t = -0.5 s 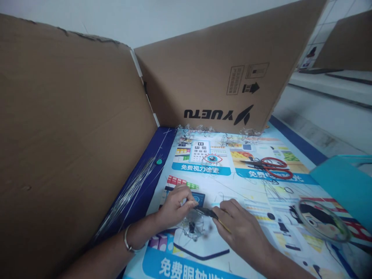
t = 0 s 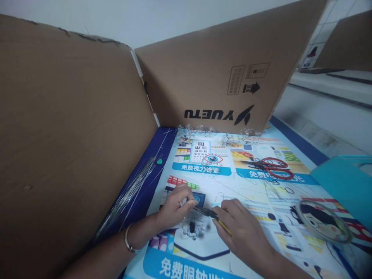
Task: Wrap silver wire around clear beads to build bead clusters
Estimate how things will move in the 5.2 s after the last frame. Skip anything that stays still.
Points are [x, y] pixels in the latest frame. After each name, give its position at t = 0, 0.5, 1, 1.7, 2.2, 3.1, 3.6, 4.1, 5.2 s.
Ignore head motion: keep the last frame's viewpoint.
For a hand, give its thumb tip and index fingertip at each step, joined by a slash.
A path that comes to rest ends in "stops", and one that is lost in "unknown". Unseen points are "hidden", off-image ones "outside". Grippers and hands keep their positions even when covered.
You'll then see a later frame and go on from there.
clear bead cluster on silver wire: [195, 224] [195, 223] [197, 225] [200, 231] [201, 231] [201, 229] [201, 228] [199, 228] [201, 232]
left hand: [196, 199]/[191, 207] [195, 198]/[191, 206] [193, 203]/[192, 207] [190, 217]/[192, 224] [194, 218]/[197, 222] [198, 203]/[197, 210] [196, 203]/[193, 210] [193, 204]/[191, 210] [199, 222]/[194, 209]
right hand: [218, 217]/[213, 212] [216, 217]/[211, 211] [219, 216]/[214, 212] [222, 223]/[220, 221] [223, 226]/[218, 219] [222, 226]/[219, 221] [224, 223]/[222, 220] [223, 222]/[222, 217] [207, 209]/[204, 213]

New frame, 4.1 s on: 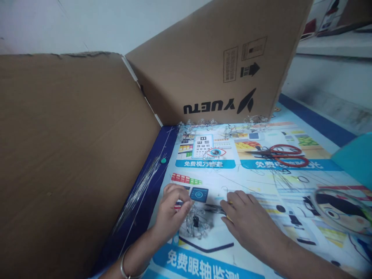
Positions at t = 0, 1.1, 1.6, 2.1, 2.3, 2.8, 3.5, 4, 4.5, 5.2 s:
yellow-handled needle-nose pliers: [220, 210] hidden [230, 203] stops
clear bead cluster on silver wire: [196, 222] [198, 226] [201, 223] [200, 225] [199, 225] [200, 228] [200, 231] stops
left hand: [190, 200]/[188, 206] [196, 217]/[191, 204] [199, 220]/[198, 215] [197, 218]/[203, 213] [197, 219]/[201, 216] [195, 221]/[196, 218] [195, 221]/[199, 220] [195, 220]/[199, 218] stops
right hand: [225, 215]/[224, 210] [205, 204]/[202, 208] [209, 210]/[206, 213] [204, 221]/[206, 229] [206, 222]/[205, 230] [207, 221]/[207, 230] [203, 221]/[203, 227] [205, 212]/[201, 216] [207, 217]/[196, 213] [205, 220]/[195, 216]

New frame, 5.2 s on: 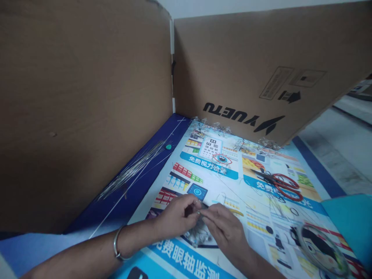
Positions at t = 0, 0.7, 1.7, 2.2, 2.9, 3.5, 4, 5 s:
yellow-handled needle-nose pliers: [234, 211] [234, 211] [234, 211] [234, 211] [222, 219] [219, 214] [238, 224] [221, 229]
left hand: [196, 215]/[200, 214] [194, 218]/[199, 219] [194, 219]/[199, 219] [195, 220]/[199, 221] [193, 219]/[197, 220] [193, 218]/[197, 219] [193, 217]/[197, 218] [195, 221]/[200, 222]
right hand: [207, 219]/[198, 212] [207, 210]/[203, 211] [209, 209]/[206, 213] [210, 210]/[206, 213] [228, 233]/[227, 214] [225, 219]/[220, 210] [235, 225]/[235, 223] [224, 232]/[221, 223]

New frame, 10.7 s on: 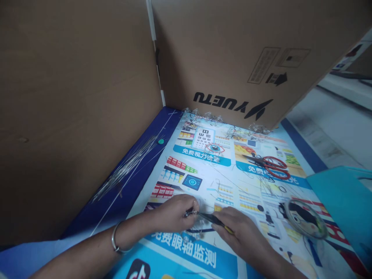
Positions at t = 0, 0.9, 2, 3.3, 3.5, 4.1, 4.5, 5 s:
right hand: [216, 223]/[211, 221] [222, 218]/[213, 207] [219, 226]/[216, 229] [223, 222]/[215, 211] [223, 222]/[215, 210] [221, 224]/[215, 215] stops

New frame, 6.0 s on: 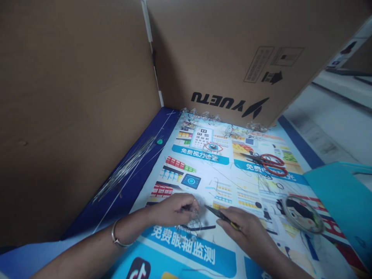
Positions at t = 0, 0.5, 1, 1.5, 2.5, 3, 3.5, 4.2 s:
yellow-handled needle-nose pliers: [222, 216] [222, 216] [221, 216] [217, 217] [244, 203] [238, 208] [237, 210] [236, 212]
clear bead cluster on silver wire: [192, 225] [191, 224] [189, 226] [192, 223] [198, 230] stops
left hand: [193, 215]/[196, 215] [194, 219]/[197, 214] [192, 214]/[194, 215] [195, 204]/[195, 210] [218, 192]/[218, 195] [224, 189]/[216, 189] [227, 193]/[218, 192] [225, 194]/[217, 192]
right hand: [220, 220]/[216, 217] [218, 219]/[221, 227] [217, 219]/[217, 222] [218, 219]/[213, 210] [243, 206]/[236, 194] [239, 210]/[234, 199] stops

